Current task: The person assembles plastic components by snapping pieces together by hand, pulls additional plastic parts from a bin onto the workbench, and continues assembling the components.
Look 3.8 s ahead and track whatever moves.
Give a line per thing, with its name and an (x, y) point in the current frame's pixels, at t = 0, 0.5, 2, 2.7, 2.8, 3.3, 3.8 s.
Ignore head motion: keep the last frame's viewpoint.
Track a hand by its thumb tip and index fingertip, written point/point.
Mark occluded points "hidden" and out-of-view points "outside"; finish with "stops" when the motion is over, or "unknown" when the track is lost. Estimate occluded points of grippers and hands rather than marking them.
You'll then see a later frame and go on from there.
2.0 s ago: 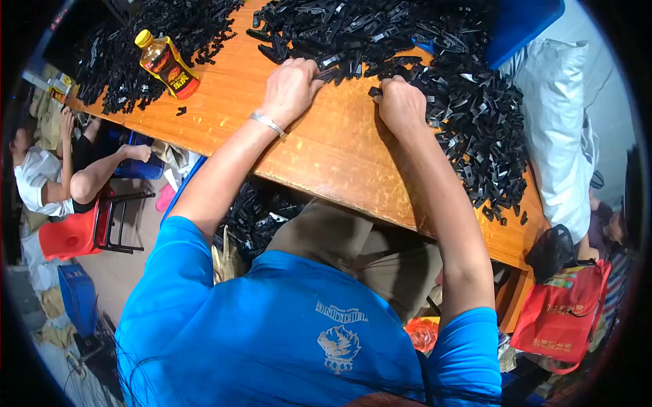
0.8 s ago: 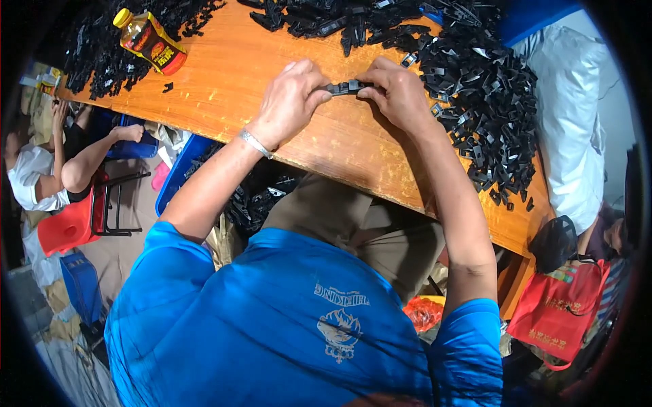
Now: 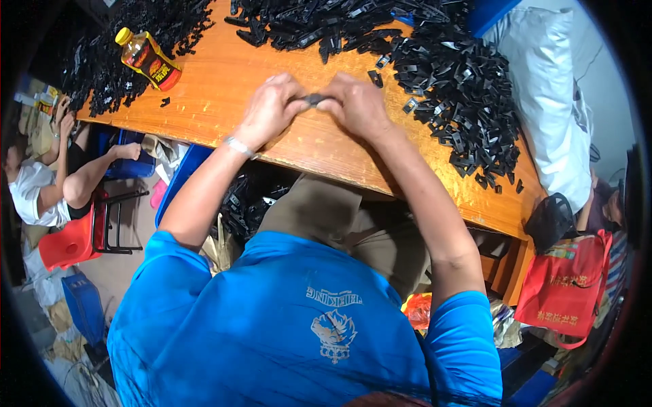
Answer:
long black plastic clip body: hidden (312, 38) (304, 105) hidden hidden hidden hidden
short black plastic clip cap: (376, 78) (383, 64) (314, 104) hidden hidden hidden hidden
long black plastic clip body: (325, 50) (325, 50) (325, 50) (350, 52) (349, 55) (340, 92) (324, 86)
short black plastic clip cap: hidden hidden hidden (384, 45) (381, 66) (371, 102) (354, 91)
left hand: (302, 104)/(300, 96) (320, 64)/(309, 49) (296, 112)/(293, 103) (351, 70)/(347, 51) (347, 70)/(341, 54) (322, 99)/(320, 88) (323, 100)/(320, 91)
right hand: (322, 106)/(324, 97) (374, 83)/(374, 73) (316, 113)/(318, 104) (388, 63)/(387, 58) (386, 69)/(386, 62) (371, 106)/(377, 98) (354, 98)/(359, 87)

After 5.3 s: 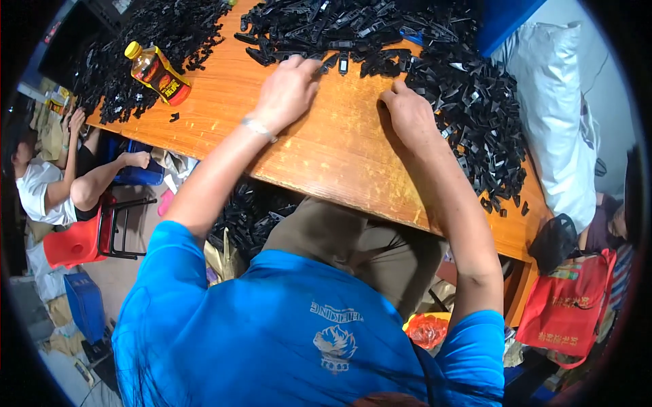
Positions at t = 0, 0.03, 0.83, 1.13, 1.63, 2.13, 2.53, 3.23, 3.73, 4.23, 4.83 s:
long black plastic clip body: (328, 63) (327, 64) (327, 102) (327, 114) (327, 110) (245, 169) hidden hidden hidden hidden hidden
short black plastic clip cap: hidden hidden (375, 127) (351, 115) (336, 110) hidden hidden hidden hidden hidden hidden
long black plastic clip body: hidden hidden hidden hidden hidden hidden hidden (319, 94) (317, 93) (309, 110) (301, 124)
short black plastic clip cap: hidden hidden hidden hidden hidden hidden hidden (379, 137) (350, 134) (345, 102) (326, 118)
left hand: (309, 86)/(311, 70) (315, 83)/(317, 67) (316, 95)/(323, 86) (323, 119)/(322, 110) (323, 118)/(320, 108) (299, 108)/(304, 96) (381, 74)/(390, 54) (314, 107)/(320, 90) (311, 100)/(310, 90) (299, 122)/(301, 116) (300, 130)/(294, 120)
right hand: (388, 107)/(383, 100) (388, 107)/(386, 100) (376, 134)/(380, 124) (352, 122)/(354, 113) (340, 118)/(345, 115) (417, 133)/(414, 127) (422, 127)/(420, 123) (381, 142)/(386, 132) (351, 139)/(354, 132) (344, 108)/(348, 97) (325, 125)/(324, 114)

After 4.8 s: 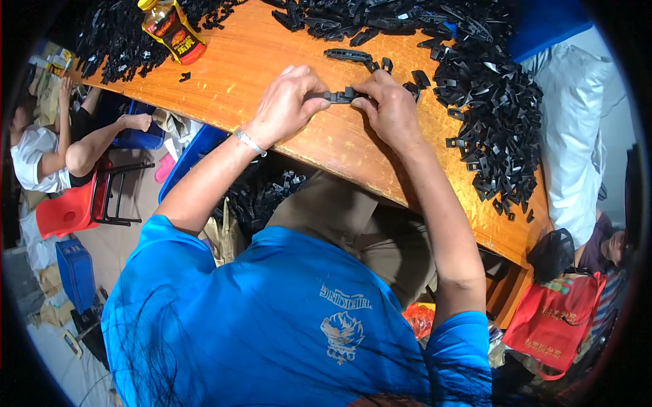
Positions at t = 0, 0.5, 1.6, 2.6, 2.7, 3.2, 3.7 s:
long black plastic clip body: (326, 98) (258, 142) hidden hidden hidden hidden hidden
long black plastic clip body: (347, 55) (347, 55) (342, 90) (276, 124) (248, 146) hidden hidden
short black plastic clip cap: hidden hidden (380, 92) (288, 127) hidden hidden hidden
long black plastic clip body: hidden hidden hidden hidden hidden (327, 33) (338, 96)
short black plastic clip cap: hidden hidden hidden (407, 91) (404, 90) (388, 88) (360, 99)
left hand: (325, 104)/(319, 93) (256, 121)/(263, 110) (331, 103)/(328, 95) (259, 123)/(263, 112) (255, 109)/(261, 97) (316, 35)/(321, 21) (334, 96)/(338, 85)
right hand: (351, 102)/(351, 91) (356, 92)/(363, 84) (385, 94)/(387, 92) (347, 112)/(350, 103) (382, 96)/(384, 90) (397, 91)/(393, 84) (360, 103)/(371, 96)

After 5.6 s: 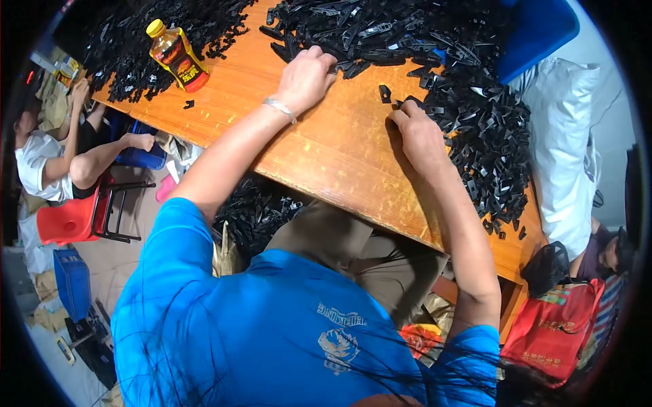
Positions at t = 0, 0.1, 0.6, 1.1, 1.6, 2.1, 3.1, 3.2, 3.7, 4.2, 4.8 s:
long black plastic clip body: (334, 68) (337, 66) (329, 96) (324, 114) (317, 115) (284, 146) stops
short black plastic clip cap: (395, 107) (396, 121) (379, 136) (351, 117) (325, 115) hidden hidden hidden hidden hidden hidden
long black plastic clip body: hidden hidden (329, 67) (329, 67) (329, 67) (332, 65) (333, 112) (327, 112) (329, 106) (326, 139) (326, 139)
short black plastic clip cap: hidden hidden (386, 93) (386, 93) (386, 93) (376, 99) (356, 114) (349, 115) (339, 107) hidden hidden
long black plastic clip body: hidden hidden (361, 72) (361, 72) (361, 72) (361, 72) (361, 72) (361, 72) (361, 72) (364, 73) (354, 102)
short black plastic clip cap: hidden hidden hidden hidden hidden hidden (399, 107) (399, 107) (399, 107) (402, 104) (386, 119)
left hand: (331, 76)/(330, 62) (334, 74)/(331, 63) (322, 95)/(320, 88) (316, 118)/(316, 105) (309, 123)/(305, 114) (323, 74)/(319, 64) (320, 114)/(323, 103) (318, 116)/(319, 105) (314, 112)/(312, 102) (350, 91)/(351, 76) (341, 102)/(341, 92)
right hand: (398, 127)/(394, 119) (391, 127)/(394, 118) (376, 142)/(382, 133) (348, 125)/(353, 113) (323, 127)/(330, 120) (382, 88)/(382, 88) (354, 124)/(358, 112) (348, 121)/(351, 108) (336, 117)/(341, 110) (376, 107)/(392, 103) (380, 124)/(386, 117)

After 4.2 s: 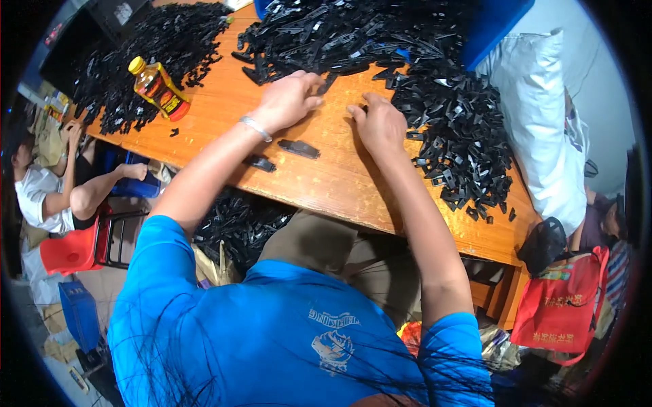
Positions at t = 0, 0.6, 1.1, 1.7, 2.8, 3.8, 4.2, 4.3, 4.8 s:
long black plastic clip body: (300, 149) (300, 149) (300, 149) (300, 149) (300, 149) (300, 149) (300, 149) (300, 149) (264, 165)
long black plastic clip body: (326, 84) (320, 113) (317, 115) (314, 148) (314, 148) (314, 148) (314, 148) (314, 148) (269, 164)
short black plastic clip cap: (365, 108) (351, 124) (337, 113) hidden hidden hidden hidden hidden hidden
long black plastic clip body: hidden hidden hidden hidden (325, 113) (315, 124) (313, 128) (323, 137) (266, 159)
short black plastic clip cap: hidden hidden hidden hidden (361, 128) (334, 121) (321, 129) hidden hidden
left hand: (315, 104)/(314, 89) (309, 115)/(307, 106) (313, 121)/(309, 112) (307, 109)/(309, 97) (319, 106)/(330, 98) (304, 127)/(303, 117) (304, 128)/(307, 118) (307, 136)/(312, 123) (261, 174)/(262, 151)
right hand: (341, 115)/(356, 108) (348, 130)/(353, 122) (334, 121)/(338, 112) (356, 121)/(362, 114) (366, 132)/(360, 119) (333, 127)/(334, 119) (324, 133)/(326, 124) (338, 134)/(340, 124) (354, 379)/(348, 364)

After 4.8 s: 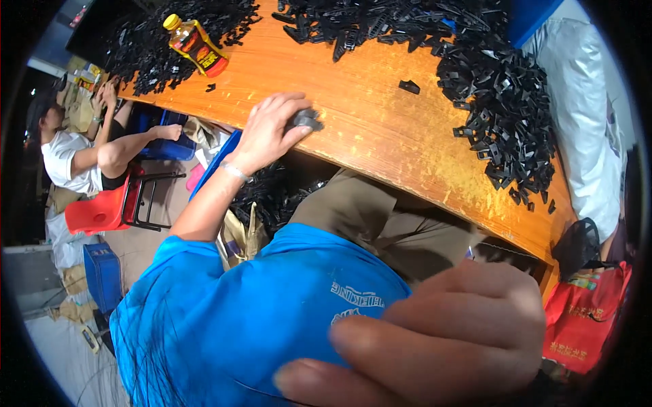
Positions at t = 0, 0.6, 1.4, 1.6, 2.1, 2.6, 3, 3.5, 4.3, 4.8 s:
long black plastic clip body: hidden (335, 50) (340, 80) (357, 103) (354, 102) (347, 95) (336, 111) stops
short black plastic clip cap: (409, 88) (409, 88) (408, 87) (394, 112) (376, 97) (353, 97) hidden hidden hidden hidden
long black plastic clip body: hidden hidden hidden hidden hidden hidden (352, 45) (356, 56) (359, 88) (354, 93)
short black plastic clip cap: hidden hidden hidden hidden hidden hidden (452, 129) (420, 124) (390, 106) (365, 93)
left hand: (301, 130)/(303, 106) (345, 61)/(334, 42) (334, 87)/(332, 77) (348, 109)/(350, 98) (344, 108)/(341, 98) (343, 104)/(340, 97) (349, 61)/(349, 44) (350, 54)/(339, 54) (342, 86)/(347, 77) (346, 97)/(344, 87)
right hand: (382, 361)/(382, 340) (523, 341)/(530, 336) (406, 89)/(411, 87) (395, 109)/(398, 105) (379, 105)/(384, 97) (357, 106)/(363, 102) (459, 136)/(455, 124) (422, 128)/(424, 123) (389, 113)/(393, 102) (362, 99)/(367, 90)

